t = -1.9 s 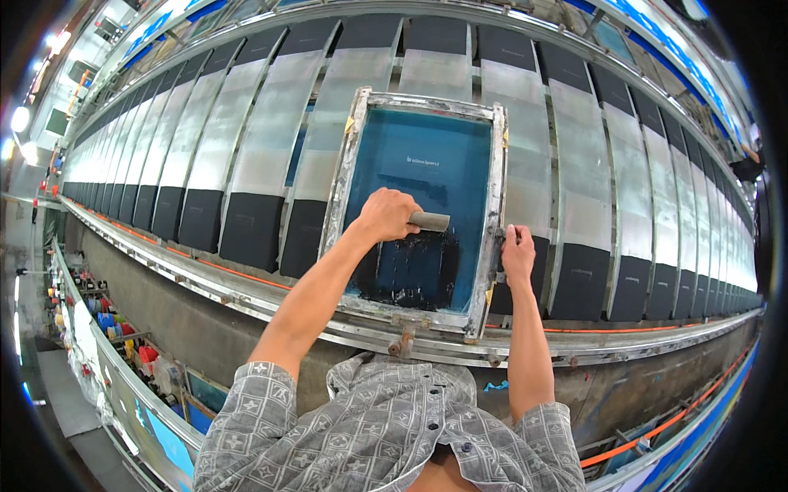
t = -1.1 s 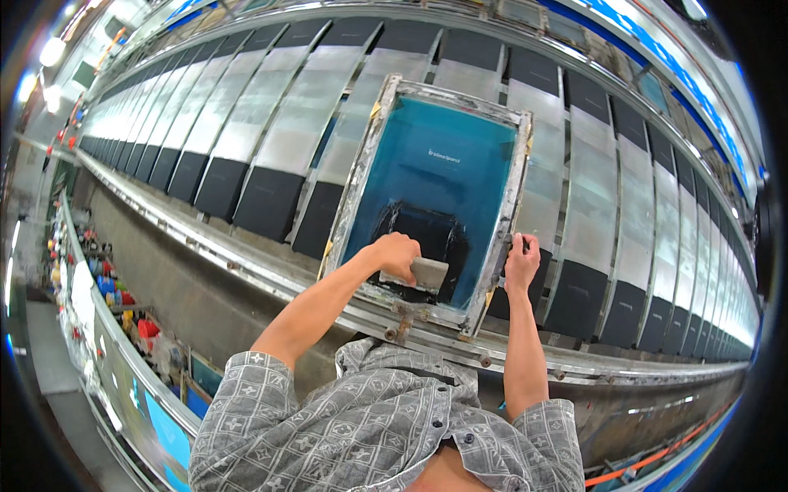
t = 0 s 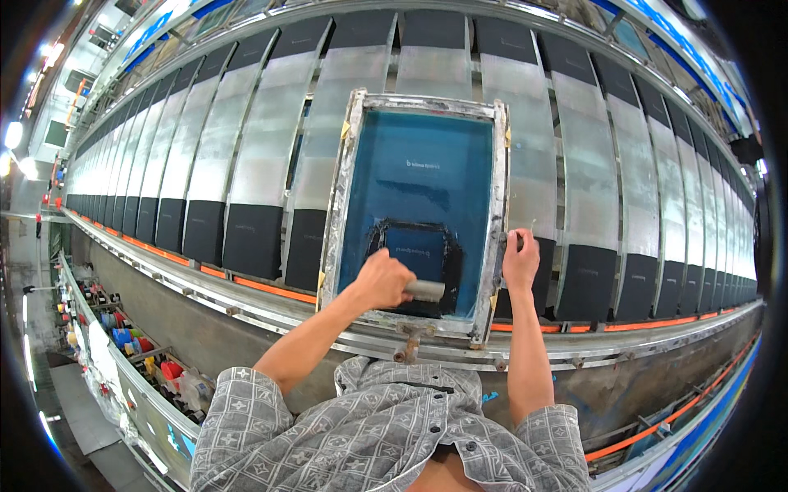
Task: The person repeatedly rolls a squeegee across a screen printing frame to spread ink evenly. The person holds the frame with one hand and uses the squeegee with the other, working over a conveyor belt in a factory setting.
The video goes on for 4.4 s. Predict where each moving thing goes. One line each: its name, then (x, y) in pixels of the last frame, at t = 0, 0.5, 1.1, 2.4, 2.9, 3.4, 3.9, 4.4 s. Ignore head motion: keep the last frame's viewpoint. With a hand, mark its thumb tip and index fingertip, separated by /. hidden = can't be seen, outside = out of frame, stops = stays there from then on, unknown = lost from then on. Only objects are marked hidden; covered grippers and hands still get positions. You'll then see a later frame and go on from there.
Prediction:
metal screen printing frame with blue mesh: (417, 209) (420, 210) (418, 209) (339, 200) (333, 199) (333, 199) (333, 199) (318, 193)
small squeegee: (416, 290) (427, 231) (421, 241) (334, 263) (338, 256) (343, 211) (336, 230) (306, 277)
left hand: (409, 292)/(403, 280) (420, 244)/(415, 237) (410, 246)/(417, 238) (326, 268)/(322, 257) (329, 256)/(327, 250) (333, 217)/(334, 212) (325, 241)/(323, 231) (296, 288)/(301, 272)
right hand: (507, 234)/(513, 231) (432, 244)/(437, 235) (514, 227)/(514, 232) (420, 217)/(432, 220) (346, 258)/(350, 251) (347, 219)/(354, 210) (412, 216)/(422, 207) (407, 199)/(410, 207)

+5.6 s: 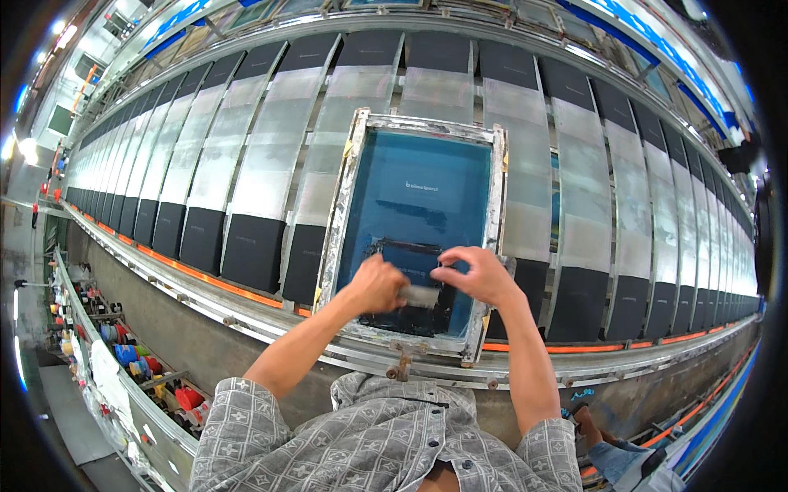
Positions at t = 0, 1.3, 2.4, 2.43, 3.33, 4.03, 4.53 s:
metal screen printing frame with blue mesh: (415, 229) (415, 229) (343, 221) (343, 222) (337, 217) (337, 217) (344, 216)
small squeegee: (411, 295) (414, 280) (331, 300) (330, 291) (340, 247) (343, 249) (338, 229)
left hand: (403, 300)/(399, 290) (404, 287)/(403, 278) (322, 303)/(322, 291) (323, 296)/(323, 285) (333, 259)/(328, 252) (330, 256)/(330, 251) (329, 238)/(332, 228)
right hand: (445, 266)/(452, 258) (476, 263)/(483, 257) (435, 242)/(437, 248) (435, 242)/(437, 248) (345, 259)/(352, 253) (353, 259)/(356, 255) (433, 234)/(440, 238)

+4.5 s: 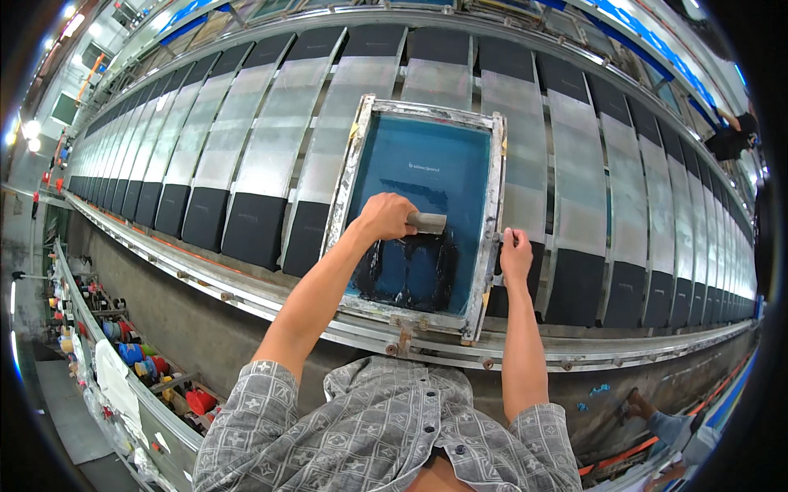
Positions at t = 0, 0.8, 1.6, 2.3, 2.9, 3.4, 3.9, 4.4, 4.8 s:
metal screen printing frame with blue mesh: (416, 210) (338, 196) (338, 200) (335, 201) (337, 201) (297, 185) (278, 191) stops
small squeegee: (417, 223) (322, 276) (337, 212) (336, 210) (328, 212) (275, 260) (257, 237) (259, 242) (268, 211)
left hand: (408, 233)/(410, 222) (316, 281)/(318, 271) (329, 222)/(326, 213) (328, 216)/(330, 206) (320, 223)/(324, 211) (268, 265)/(272, 257) (248, 249)/(258, 234) (254, 246)/(255, 237) (260, 223)/(258, 215)
right hand: (507, 229)/(510, 233) (423, 214)/(429, 220) (422, 217)/(427, 222) (421, 218)/(426, 221) (422, 214)/(425, 218) (371, 198)/(374, 204) (342, 202)/(349, 207) stops

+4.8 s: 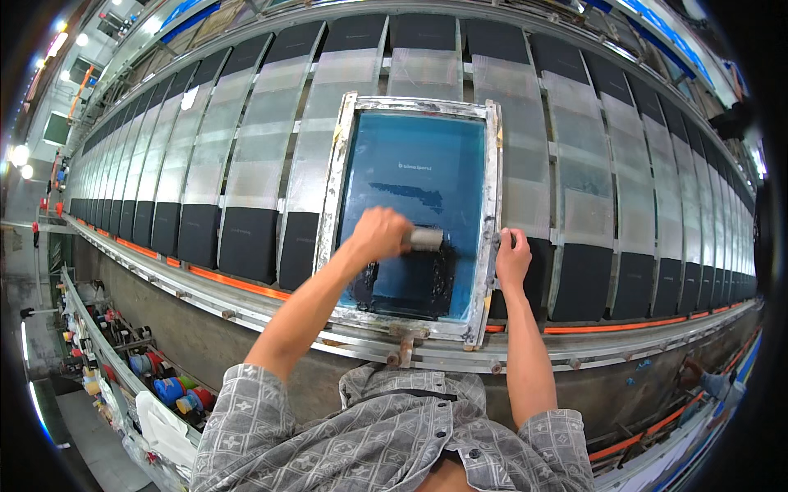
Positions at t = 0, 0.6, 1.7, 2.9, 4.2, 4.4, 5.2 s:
metal screen printing frame with blue mesh: (411, 210) (414, 210) (337, 199) (327, 204) (334, 205) (307, 194) (272, 199)
small squeegee: (415, 237) (419, 223) (324, 281) (325, 221) (318, 277) (288, 278) (264, 208)
left hand: (406, 253)/(401, 243) (410, 236)/(406, 224) (312, 290)/(321, 281) (319, 238)/(314, 228) (304, 282)/(314, 268) (278, 284)/(287, 270) (260, 222)/(260, 210)
right hand: (506, 229)/(506, 233) (507, 230)/(509, 233) (425, 212)/(428, 215) (414, 216)/(421, 220) (423, 207)/(426, 210) (388, 200)/(392, 203) (338, 208)/(347, 211)

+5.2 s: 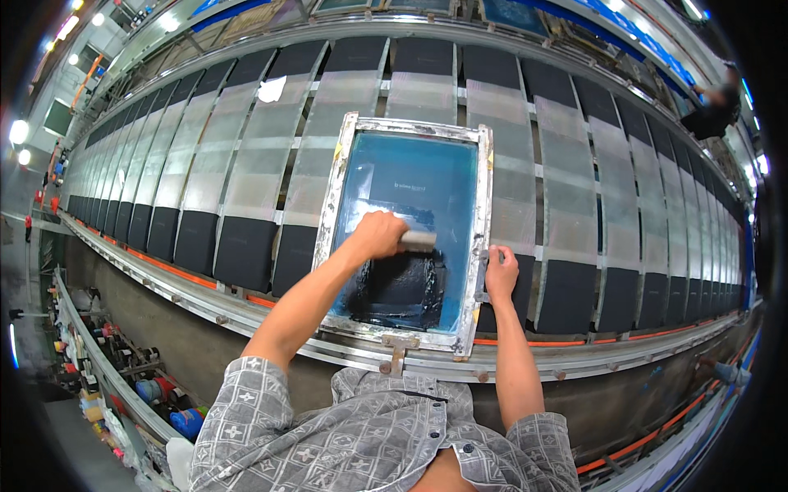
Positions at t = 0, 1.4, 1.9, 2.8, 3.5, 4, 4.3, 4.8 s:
metal screen printing frame with blue mesh: (405, 229) (408, 230) (397, 219) (350, 215) (336, 220) stops
small squeegee: (408, 240) (409, 255) (383, 316) (335, 241) (323, 276) (328, 230) (321, 288) (313, 283)
left hand: (403, 256)/(400, 242) (401, 266)/(400, 252) (369, 321)/(381, 305) (330, 250)/(331, 239) (317, 282)/(319, 270) (322, 240)/(324, 228) (312, 288)/(316, 279) (303, 291)/(313, 276)
right hand: (494, 246)/(496, 249) (495, 247)/(495, 250) (486, 232)/(485, 237) (431, 231)/(433, 235) (419, 239)/(422, 244) (418, 238)/(421, 243) (421, 238)/(423, 242) (422, 230)/(422, 233)

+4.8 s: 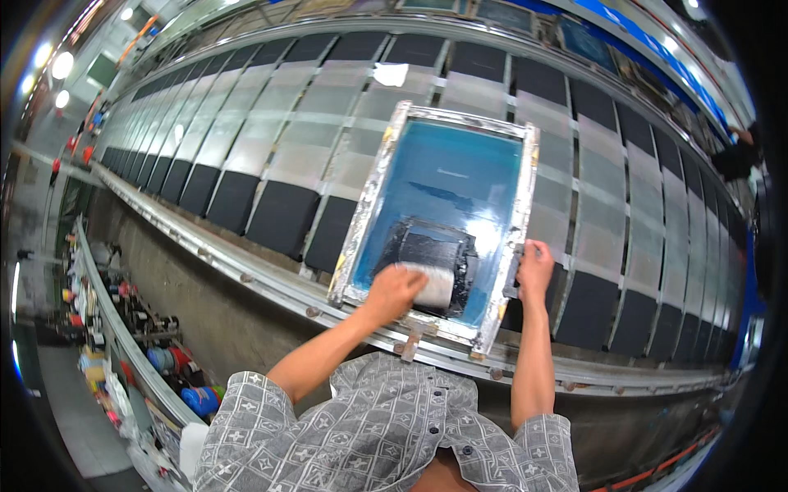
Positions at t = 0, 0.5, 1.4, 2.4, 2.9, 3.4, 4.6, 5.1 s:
metal screen printing frame with blue mesh: (441, 219) (374, 193) (375, 202) (377, 202) (376, 187) (339, 180) (326, 187) (316, 184)
small squeegee: (424, 284) (344, 265) (368, 210) (363, 216) (341, 259) (303, 238) (302, 238) (307, 186)
left hand: (409, 291)/(426, 277) (335, 273)/(343, 263) (356, 224)/(358, 213) (352, 226)/(357, 216) (330, 269)/(337, 256) (291, 246)/(293, 242) (294, 240)/(296, 232) (297, 194)/(304, 182)
right hand: (528, 245)/(525, 247) (457, 223)/(457, 227) (454, 229)/(455, 234) (456, 228)/(456, 234) (458, 205)/(458, 207) (410, 203)/(411, 207) (400, 210)/(402, 215) (381, 205)/(386, 211)

